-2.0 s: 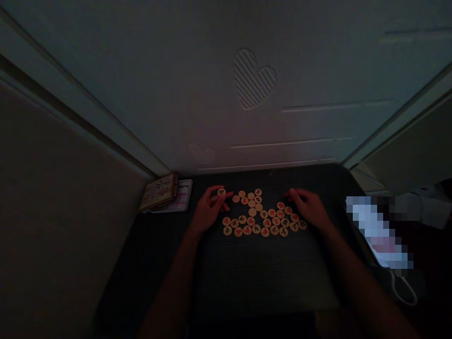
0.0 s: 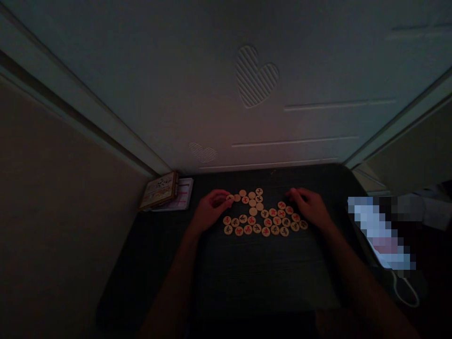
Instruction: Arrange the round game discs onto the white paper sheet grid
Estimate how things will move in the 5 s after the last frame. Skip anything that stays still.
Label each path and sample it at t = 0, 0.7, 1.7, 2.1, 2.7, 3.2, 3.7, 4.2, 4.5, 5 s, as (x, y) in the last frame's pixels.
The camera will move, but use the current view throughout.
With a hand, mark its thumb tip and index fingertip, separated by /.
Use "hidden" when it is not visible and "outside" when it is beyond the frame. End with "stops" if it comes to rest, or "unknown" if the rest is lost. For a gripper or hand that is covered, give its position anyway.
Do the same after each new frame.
wooden game disc with black character: (230, 198) (235, 210) stops
wooden game disc with dark character: (237, 198) (237, 198) (237, 198) (237, 198) (236, 197) (225, 192) stops
left hand: (234, 201)/(230, 196) (239, 210)/(239, 207) (240, 213)/(241, 211) (230, 199)/(232, 199) (238, 202)/(236, 195) (229, 195)/(229, 190) (228, 191)/(226, 190) (226, 190)/(227, 187) (226, 191)/(225, 185) (229, 193)/(224, 187)

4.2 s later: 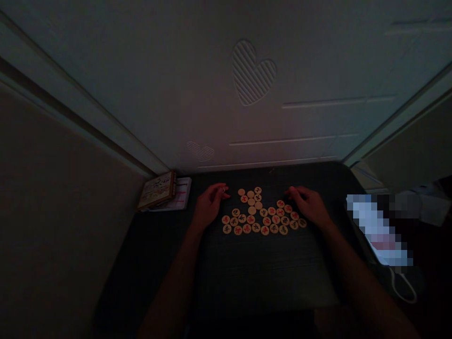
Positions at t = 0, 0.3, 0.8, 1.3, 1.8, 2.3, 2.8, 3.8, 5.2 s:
wooden game disc with dark character: (223, 190) (221, 188) (223, 190) (224, 192) (222, 191) (230, 200) (230, 206) (229, 211) (229, 211)
wooden game disc with red character: (252, 211) (252, 211) (252, 211) (252, 211) (252, 211) (252, 211) (252, 211) (252, 211) (274, 187)
left hand: (224, 189)/(225, 186) (224, 190)/(224, 184) (228, 192)/(222, 187) (231, 197)/(222, 190) (227, 193)/(224, 189) (231, 202)/(229, 199) (231, 206)/(232, 205) (224, 197)/(225, 195) (223, 196)/(225, 196)
right hand: (290, 189)/(286, 195) (290, 190)/(286, 195) (290, 189)/(286, 195) (290, 189)/(286, 195) (290, 189)/(286, 195) (290, 189)/(286, 195) (290, 189)/(286, 195) (261, 210)/(259, 208) (275, 192)/(270, 185)

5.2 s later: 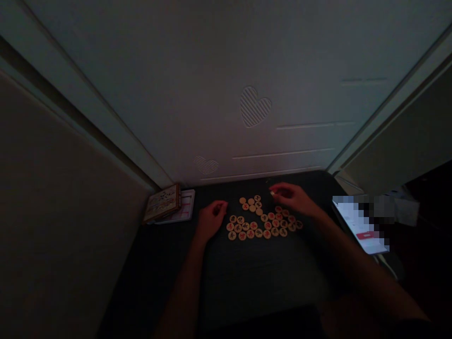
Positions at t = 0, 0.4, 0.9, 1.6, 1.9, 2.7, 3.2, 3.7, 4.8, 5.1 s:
wooden game disc with red character: (273, 193) (286, 189) (277, 199) (268, 207) (274, 199) (290, 197) (290, 200) (290, 204) (288, 206) (288, 210)
right hand: (274, 197)/(269, 191) (284, 191)/(282, 189) (277, 203)/(275, 198) (269, 211)/(264, 206) (274, 203)/(270, 198) (296, 196)/(291, 193) (291, 203)/(290, 197) (288, 205)/(288, 201) (288, 204)/(288, 203) (287, 207)/(288, 208)

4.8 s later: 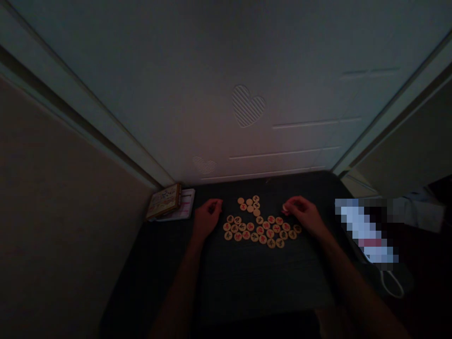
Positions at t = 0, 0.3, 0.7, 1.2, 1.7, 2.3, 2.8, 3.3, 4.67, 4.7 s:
wooden game disc with red character: (286, 208) (286, 211) (286, 214) (286, 215) stops
wooden game disc with red character: (241, 201) (241, 201) (241, 201) (241, 201) (241, 201) (241, 201) (241, 201) (241, 201) (231, 197) (230, 196)
left hand: (221, 202)/(222, 202) (221, 202)/(222, 202) (221, 202)/(222, 202) (221, 202)/(222, 202) (221, 202)/(222, 202) (221, 202)/(222, 202) (221, 202)/(222, 202) (221, 202)/(222, 202) (233, 199)/(235, 193) (231, 200)/(234, 194)
right hand: (286, 206)/(286, 205) (285, 209)/(286, 210) (284, 210)/(287, 213) (284, 211)/(287, 214) (283, 212)/(286, 215) (283, 213)/(286, 215) (283, 214)/(286, 216) (285, 211)/(286, 214) stops

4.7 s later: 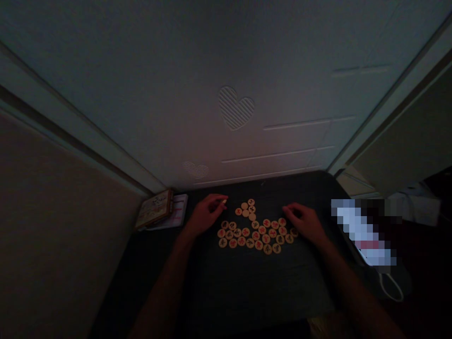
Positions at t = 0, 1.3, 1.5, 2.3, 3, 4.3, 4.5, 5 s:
wooden game disc with red character: (224, 202) (219, 208) (220, 207) (220, 209) (231, 216) (239, 224) stops
left hand: (225, 205)/(228, 198) (221, 208)/(223, 202) (222, 209)/(223, 202) (222, 208)/(223, 203) (233, 218)/(230, 215) (239, 220)/(240, 221) (236, 216)/(239, 220) (235, 217)/(240, 221)

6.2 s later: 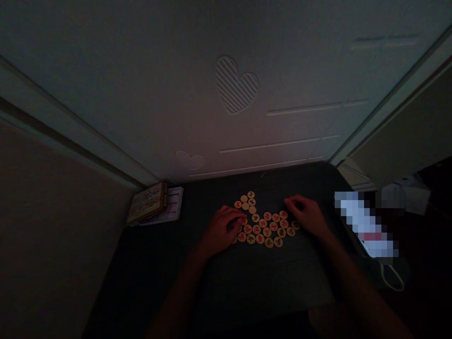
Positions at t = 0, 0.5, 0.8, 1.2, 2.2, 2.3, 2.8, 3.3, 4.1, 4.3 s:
left hand: (243, 221)/(247, 219) (251, 228)/(255, 218) (250, 228)/(255, 221) (244, 222)/(250, 216) (219, 203)/(234, 210) (213, 202)/(230, 208) (207, 198)/(223, 207) stops
right hand: (286, 202)/(285, 205) (285, 204)/(283, 206) (282, 208)/(281, 212) (282, 207)/(281, 210) (288, 198)/(283, 204) (287, 197)/(281, 203) (287, 197)/(279, 206) (283, 199)/(278, 206) (252, 211)/(255, 212) (256, 209)/(256, 205)

